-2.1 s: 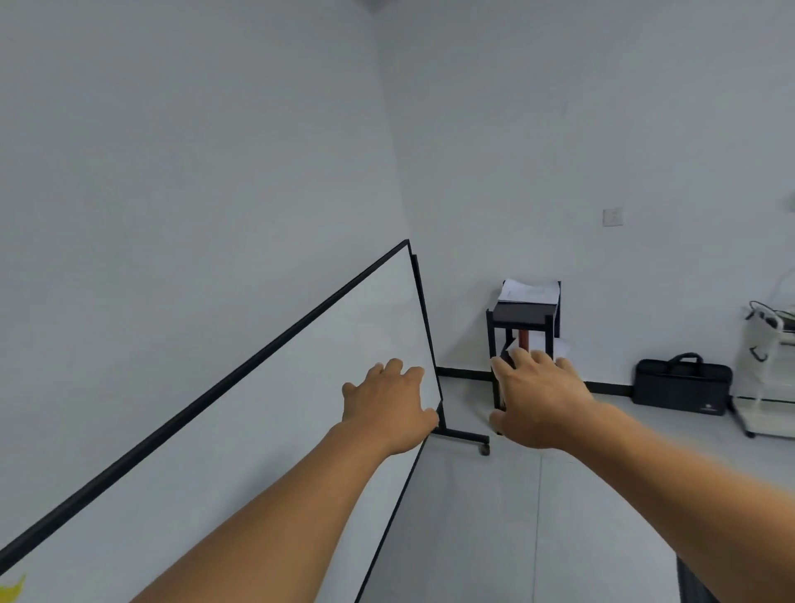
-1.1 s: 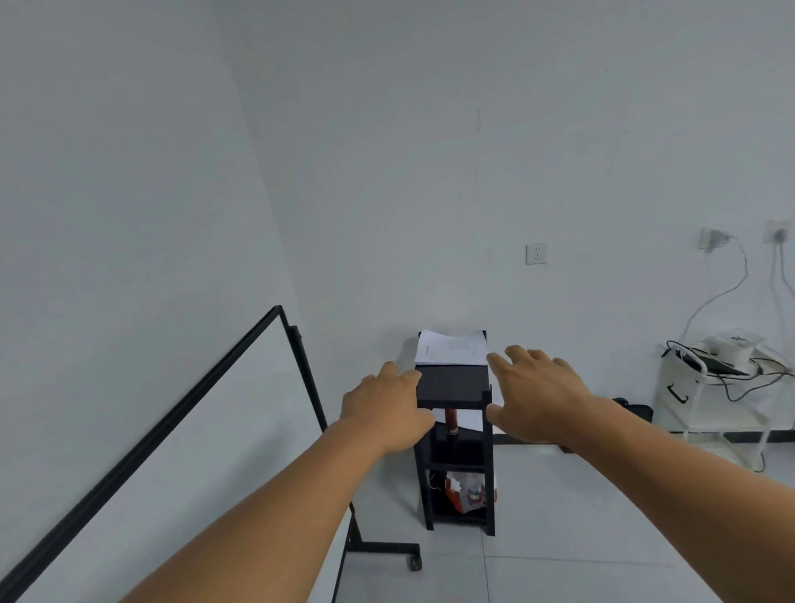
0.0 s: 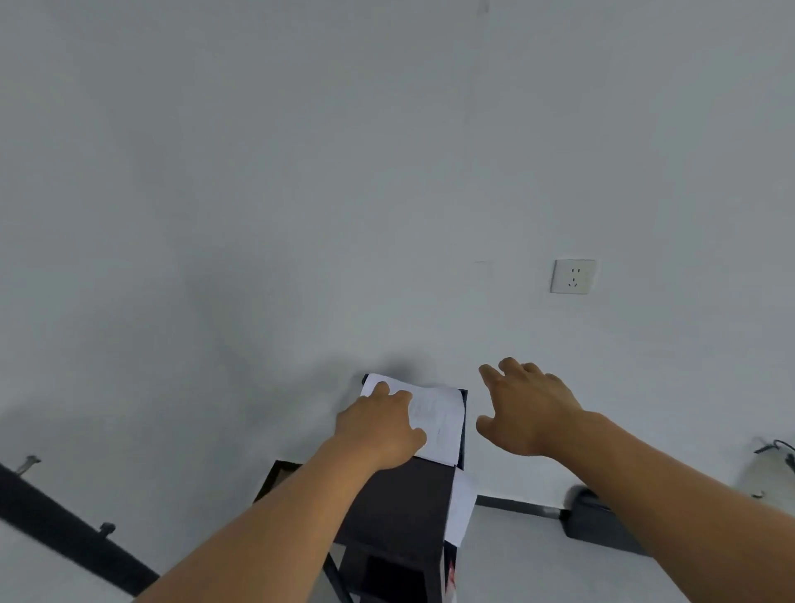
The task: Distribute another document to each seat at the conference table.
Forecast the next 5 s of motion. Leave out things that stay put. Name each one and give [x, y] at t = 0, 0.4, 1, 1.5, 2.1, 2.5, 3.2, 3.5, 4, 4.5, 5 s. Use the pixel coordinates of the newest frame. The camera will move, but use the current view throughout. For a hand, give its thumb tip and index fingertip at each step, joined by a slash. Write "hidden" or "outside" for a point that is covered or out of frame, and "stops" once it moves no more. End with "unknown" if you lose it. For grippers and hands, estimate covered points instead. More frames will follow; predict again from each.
stack of printed documents: [425, 418] [425, 418] [425, 418] [414, 418] [414, 422] [415, 424] [334, 409] [261, 384] [232, 255] [475, 249] hidden
left hand: [419, 427]/[407, 390] [436, 401]/[411, 378] [408, 393]/[387, 392] [392, 428]/[375, 438] [396, 433]/[393, 438] [396, 437]/[384, 446] [305, 439]/[304, 429] [213, 425]/[223, 410] [86, 299]/[111, 283] [637, 340]/[549, 335] unknown
right hand: [480, 416]/[492, 389] [480, 373]/[480, 355] [430, 374]/[429, 365] [411, 393]/[413, 383] [409, 396]/[412, 399] [416, 396]/[412, 398] [334, 379]/[328, 379] [263, 357]/[253, 356] [189, 242]/[172, 228] [327, 219]/[333, 184] unknown

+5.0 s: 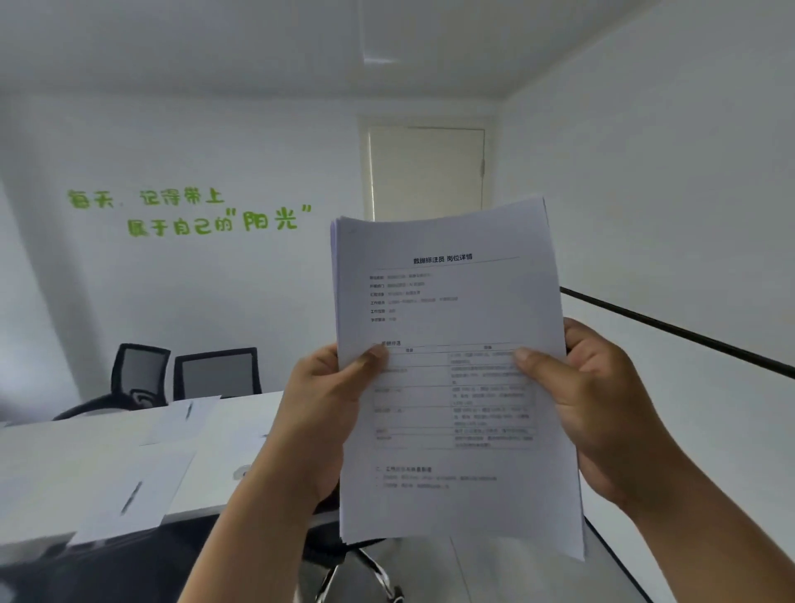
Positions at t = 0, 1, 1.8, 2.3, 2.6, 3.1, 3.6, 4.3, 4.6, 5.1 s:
stack of printed documents: [455, 379] [381, 324] [420, 295] [392, 276] [373, 291] [336, 311] [329, 350] [297, 397] [291, 414] [291, 419]
left hand: [378, 352]/[391, 349] [342, 305]/[349, 305] [396, 284]/[399, 285] [374, 269]/[379, 269] [356, 285]/[361, 287] [324, 306]/[325, 306] [317, 347]/[316, 347] [288, 396]/[285, 397] [280, 414]/[277, 418] [275, 421]/[273, 424]
right hand: [525, 353]/[514, 336] [417, 300]/[410, 290] [442, 277]/[437, 274] [409, 266]/[406, 264] [389, 277]/[385, 276] [347, 296]/[343, 296] [333, 332]/[329, 334] [292, 381]/[291, 380] [282, 397]/[290, 395] [278, 399]/[287, 392]

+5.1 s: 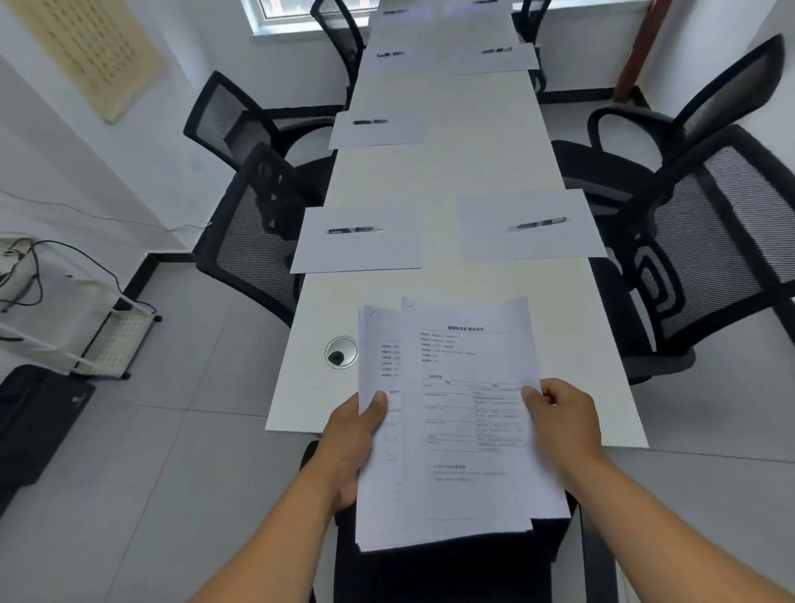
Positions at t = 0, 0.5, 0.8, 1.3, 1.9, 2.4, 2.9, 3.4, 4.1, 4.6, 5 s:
stack of printed documents: [429, 435] [407, 427] [404, 431] [402, 428] [414, 415] [402, 399] [352, 441] [112, 575] outside [18, 195] [72, 92]
printed document: [475, 410] [526, 391] [531, 394] [534, 404] [549, 377] stops
left hand: [383, 394]/[394, 390] [359, 398]/[372, 396] [355, 402]/[368, 400] [351, 399]/[364, 397] [360, 385]/[373, 385] [337, 358]/[357, 355] [252, 400]/[300, 383] outside/[67, 497] outside outside [20, 60]/[58, 69]
right hand: [529, 391]/[547, 413] [576, 376]/[578, 396] [583, 379]/[580, 398] [587, 391]/[585, 406] [524, 348]/[519, 385] [453, 382]/[446, 371] [430, 434]/[423, 414] [229, 551]/[208, 520] outside [63, 182]/[64, 175] [108, 83]/[106, 74]

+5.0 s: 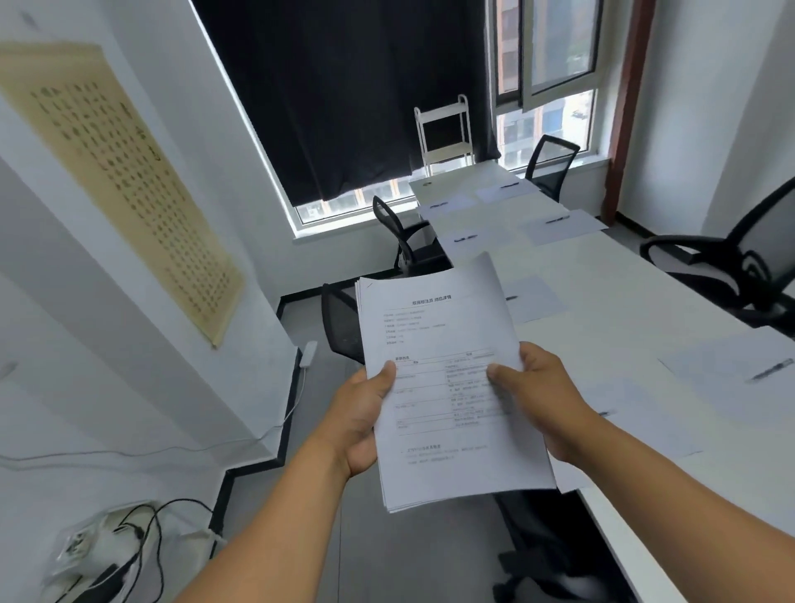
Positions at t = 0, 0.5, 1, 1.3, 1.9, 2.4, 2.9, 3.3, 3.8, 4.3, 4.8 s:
stack of printed documents: [447, 383] [450, 333] [508, 348] [535, 346] [572, 390] [569, 393] [569, 390] [567, 388] [570, 391] [567, 373] [521, 323]
printed document: hidden hidden hidden hidden hidden [603, 467] [660, 542] [659, 549] [660, 555] [706, 538] [706, 538]
left hand: [395, 364]/[412, 360] [418, 307]/[433, 311] [490, 316]/[502, 324] [521, 313]/[530, 323] [559, 358]/[565, 371] [571, 360]/[575, 377] [566, 357]/[569, 374] [564, 357]/[568, 373] [566, 358]/[570, 375] [560, 338]/[566, 355] [508, 294]/[515, 309]
right hand: [494, 368]/[487, 360] [485, 329]/[483, 325] [549, 351]/[544, 361] [572, 354]/[573, 367] [616, 413]/[612, 418] [623, 444]/[616, 456] [677, 525]/[660, 529] [683, 543]/[667, 540] [675, 530]/[677, 552] [631, 390]/[613, 403] [555, 330]/[554, 337]

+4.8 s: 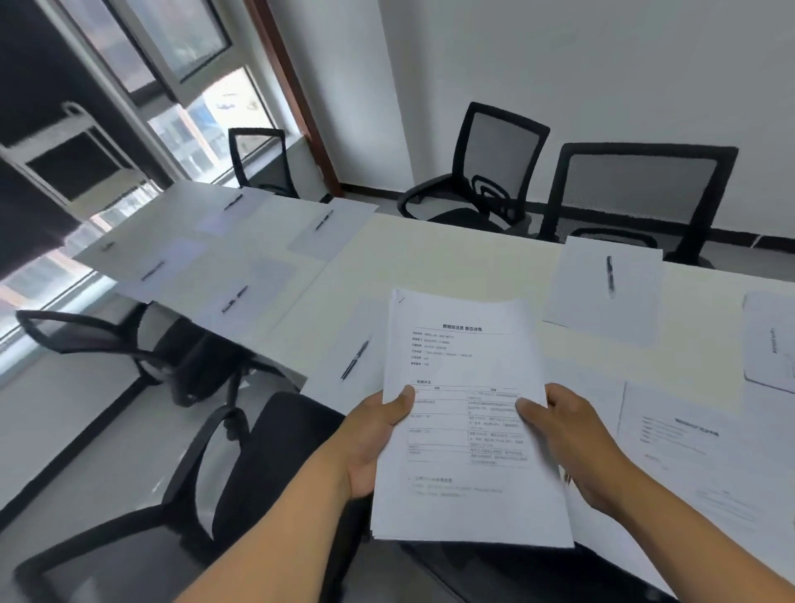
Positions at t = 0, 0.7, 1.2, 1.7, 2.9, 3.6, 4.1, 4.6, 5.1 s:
stack of printed documents: [465, 418] [209, 463] [156, 436] [254, 377] [313, 351] [306, 354] [307, 356] [307, 351] [288, 345]
printed document: hidden hidden hidden hidden [380, 375] [432, 397] [437, 397] [450, 403] [467, 378]
left hand: [416, 389]/[431, 396] [153, 450]/[190, 438] [111, 412]/[148, 408] [221, 351]/[243, 356] [296, 323]/[312, 330] [287, 327]/[303, 336] [285, 329]/[301, 339] [285, 323]/[303, 333] [263, 316]/[283, 326]
right hand: [518, 398]/[517, 405] [254, 430]/[261, 437] [195, 416]/[200, 424] [292, 363]/[287, 371] [365, 350]/[369, 372] [423, 373]/[420, 389] [434, 378]/[429, 392] [432, 386]/[454, 389] [321, 333]/[327, 350]

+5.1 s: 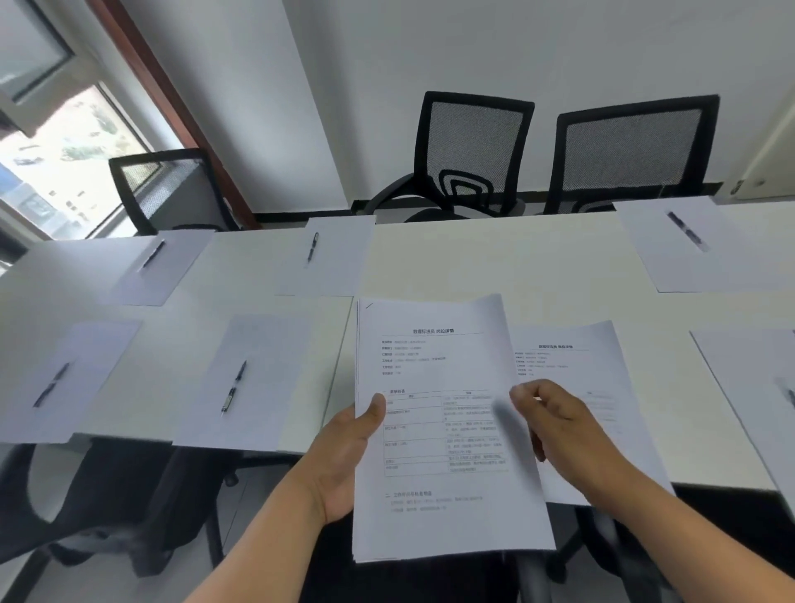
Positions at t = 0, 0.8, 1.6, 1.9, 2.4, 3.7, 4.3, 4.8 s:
stack of printed documents: [442, 425] [329, 539] outside outside outside [168, 422] [173, 403] [183, 396]
printed document: hidden hidden hidden hidden hidden [237, 411] [308, 383] [319, 388]
left hand: [387, 394]/[409, 398] [227, 494]/[287, 475] outside outside outside [148, 388]/[173, 399] [144, 373]/[168, 382] [152, 370]/[175, 380]
right hand: [513, 389]/[515, 411] [414, 525]/[431, 504] outside/[114, 591] outside/[6, 491] [8, 472]/[8, 465] [273, 399]/[269, 417] [334, 369]/[333, 389] [348, 375]/[350, 399]

